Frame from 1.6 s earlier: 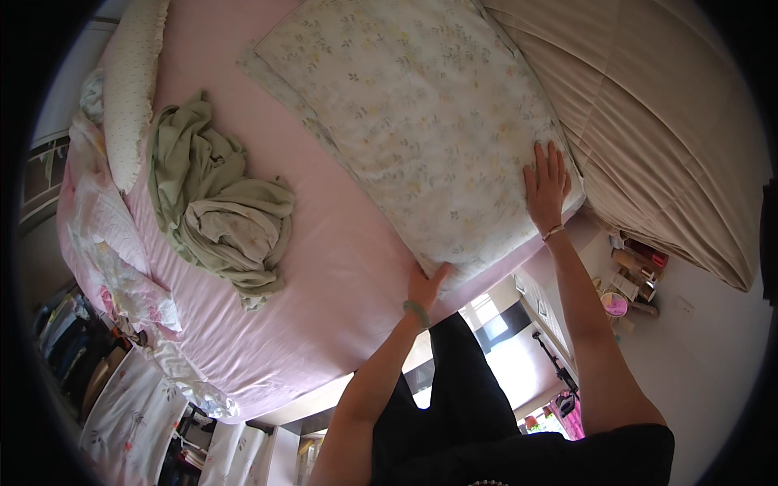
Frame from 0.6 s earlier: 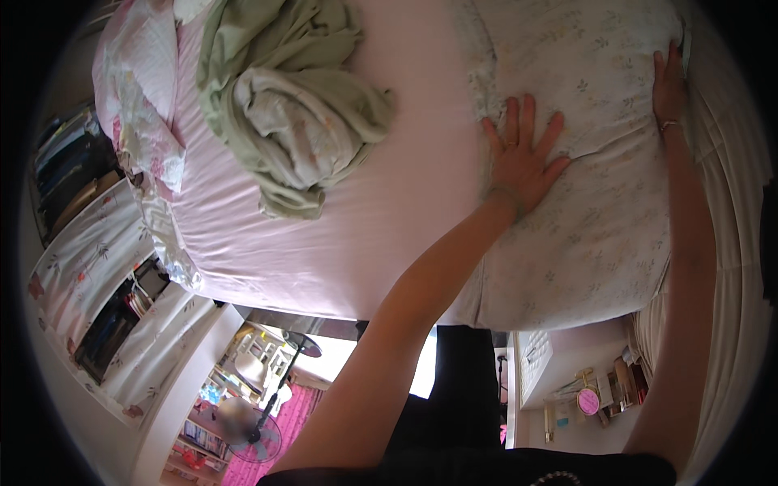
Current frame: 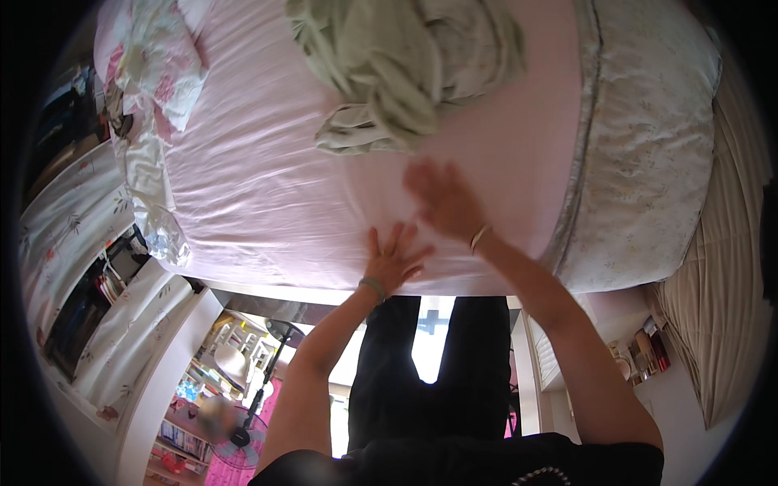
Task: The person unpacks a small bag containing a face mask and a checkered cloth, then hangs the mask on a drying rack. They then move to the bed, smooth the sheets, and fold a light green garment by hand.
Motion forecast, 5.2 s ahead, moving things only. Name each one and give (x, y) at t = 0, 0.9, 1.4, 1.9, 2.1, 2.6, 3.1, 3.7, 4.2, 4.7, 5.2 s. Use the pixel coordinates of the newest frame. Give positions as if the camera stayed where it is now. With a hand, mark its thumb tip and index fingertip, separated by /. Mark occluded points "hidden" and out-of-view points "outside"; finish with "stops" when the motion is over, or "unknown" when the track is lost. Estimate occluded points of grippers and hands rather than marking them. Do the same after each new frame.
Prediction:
light green floral duvet cover: (401, 61) (401, 61) (340, 91) (258, 242) (212, 284) (234, 300) (184, 268) (253, 178) (155, 345) (140, 229) (131, 296)
left hand: (420, 269)/(430, 248) (329, 319)/(334, 301) (295, 200)/(324, 191) (178, 263)/(203, 241) (171, 250)/(188, 224) (198, 427)/(209, 416) (181, 400)/(178, 383) (215, 280)/(225, 247) (99, 441)/(96, 437) (131, 312)/(133, 293) (151, 372)/(122, 349)
right hand: (424, 210)/(418, 175) (376, 286)/(369, 265) (267, 298)/(277, 306) (244, 381)/(260, 383) (217, 386)/(237, 383) (265, 356)/(260, 327) (189, 229)/(191, 219) (186, 383)/(175, 365) (208, 182)/(224, 131) (122, 328)/(116, 283) (114, 396)/(103, 371)

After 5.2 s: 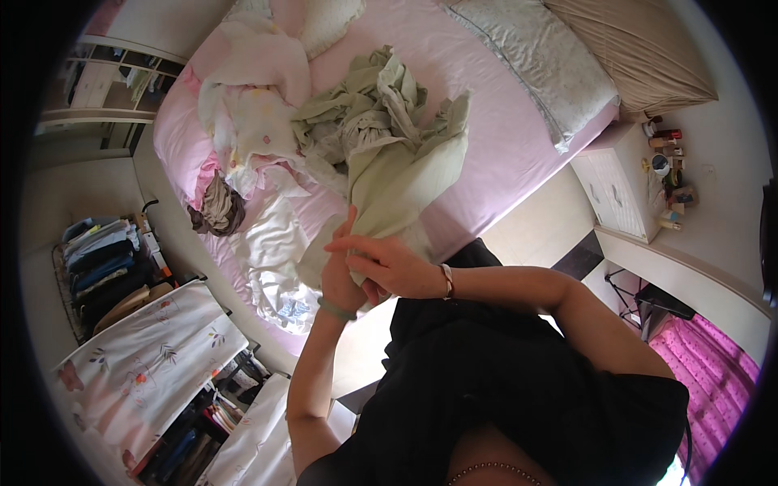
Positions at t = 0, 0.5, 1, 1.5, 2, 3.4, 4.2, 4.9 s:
light green floral duvet cover: (387, 158) (385, 199) (287, 142) (361, 151) (357, 165) (343, 211) (300, 242) (348, 180)
left hand: (382, 267)/(363, 223) (397, 345)/(420, 335) (344, 200)/(308, 169) (373, 256)/(380, 254) (373, 228)/(367, 212) (286, 316)/(285, 300) (221, 333)/(204, 314) (346, 262)/(336, 250)
right hand: (356, 257)/(338, 247) (411, 162)/(401, 180) (253, 130)/(215, 117) (383, 271)/(387, 266) (402, 304)/(400, 297) (365, 226)/(364, 236) (321, 218)/(315, 213) (367, 237)/(365, 227)

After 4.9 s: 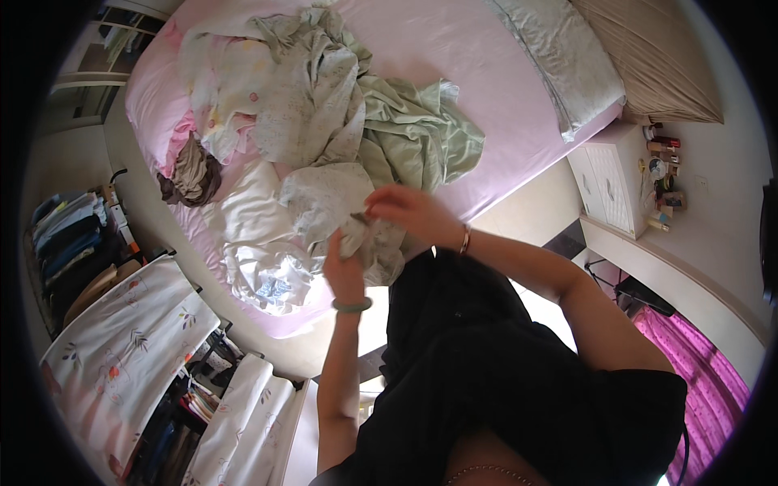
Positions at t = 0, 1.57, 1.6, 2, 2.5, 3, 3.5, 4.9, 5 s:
light green floral duvet cover: (359, 146) (371, 132) (374, 129) (353, 153) (346, 186) (336, 194) (324, 206) (297, 245) (303, 245)
left hand: (349, 242)/(337, 227) (247, 269)/(235, 258) (254, 257)/(242, 247) (442, 237)/(434, 228) (430, 339)/(428, 335) (398, 244)/(411, 246) (416, 275)/(407, 267) (346, 248)/(380, 195) (358, 256)/(397, 213)
right hand: (379, 214)/(375, 202) (596, 54)/(585, 42) (591, 50)/(577, 37) (498, 214)/(472, 207) (437, 208)/(422, 217) (417, 310)/(397, 297) (420, 213)/(440, 183) (378, 268)/(372, 256) (387, 269)/(385, 260)

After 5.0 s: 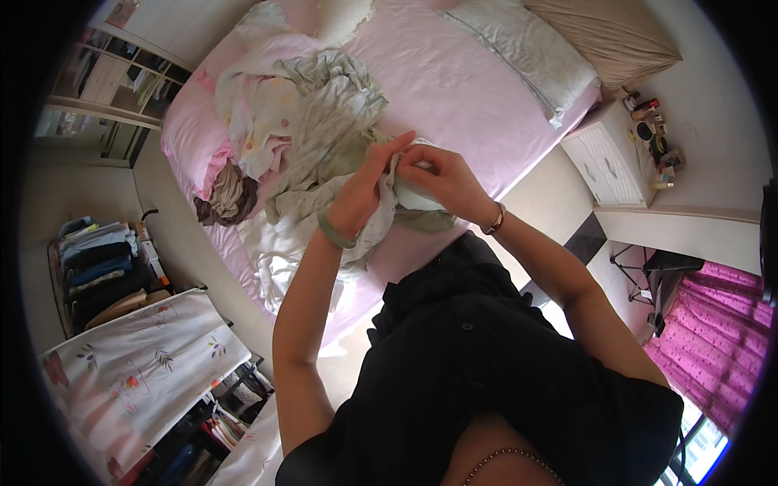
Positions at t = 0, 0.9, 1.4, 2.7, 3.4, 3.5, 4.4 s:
light green floral duvet cover: (340, 158) (347, 159) (353, 161) (331, 176) (434, 206) (445, 212) (478, 253)
left hand: (381, 149)/(408, 135) (415, 168)/(420, 164) (400, 168)/(402, 153) (350, 219)/(354, 206) (369, 248)/(365, 242) (364, 250)/(363, 243) (421, 181)/(423, 181)
right hand: (406, 176)/(404, 172) (442, 170)/(437, 164) (432, 174)/(427, 166) (377, 138)/(354, 136) (679, 286)/(672, 250) (697, 318)/(690, 283) (676, 478)/(688, 467)

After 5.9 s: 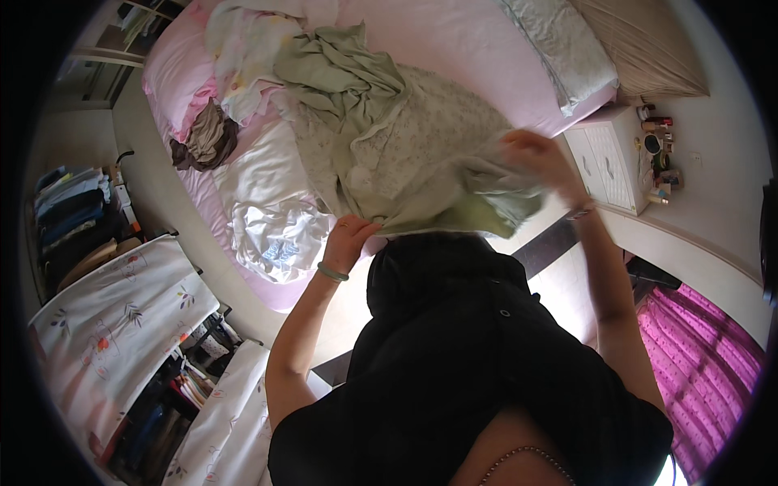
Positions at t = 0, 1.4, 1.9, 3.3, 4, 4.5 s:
light green floral duvet cover: (395, 140) (406, 121) (358, 123) (331, 159) (345, 148) (346, 30)
left hand: (368, 236)/(377, 226) (383, 176)/(387, 174) (117, 138)/(118, 128) (271, 363)/(279, 346) (186, 303)/(200, 298) (67, 373)/(73, 365)
right hand: (510, 153)/(503, 147) (449, 204)/(447, 188) (577, 200)/(575, 189) (266, 24)/(262, 26) (435, 133)/(436, 134) outside

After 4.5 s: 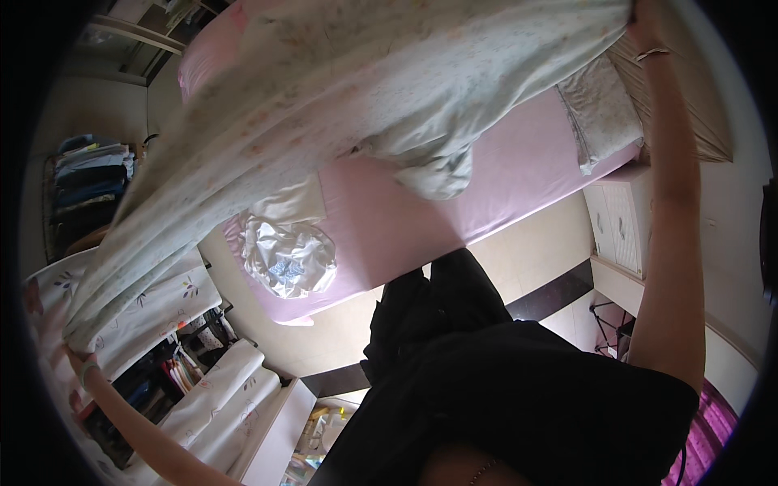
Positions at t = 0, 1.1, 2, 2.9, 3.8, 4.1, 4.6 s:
light green floral duvet cover: (353, 97) (332, 155) (372, 228) (373, 170) (384, 158) (376, 162) (375, 189)
left hand: (67, 338)/(74, 331) (106, 272)/(103, 275) (168, 334)/(171, 328) (343, 213)/(341, 212) (344, 137)/(326, 113) (387, 157)/(385, 157) (376, 169)/(362, 153)

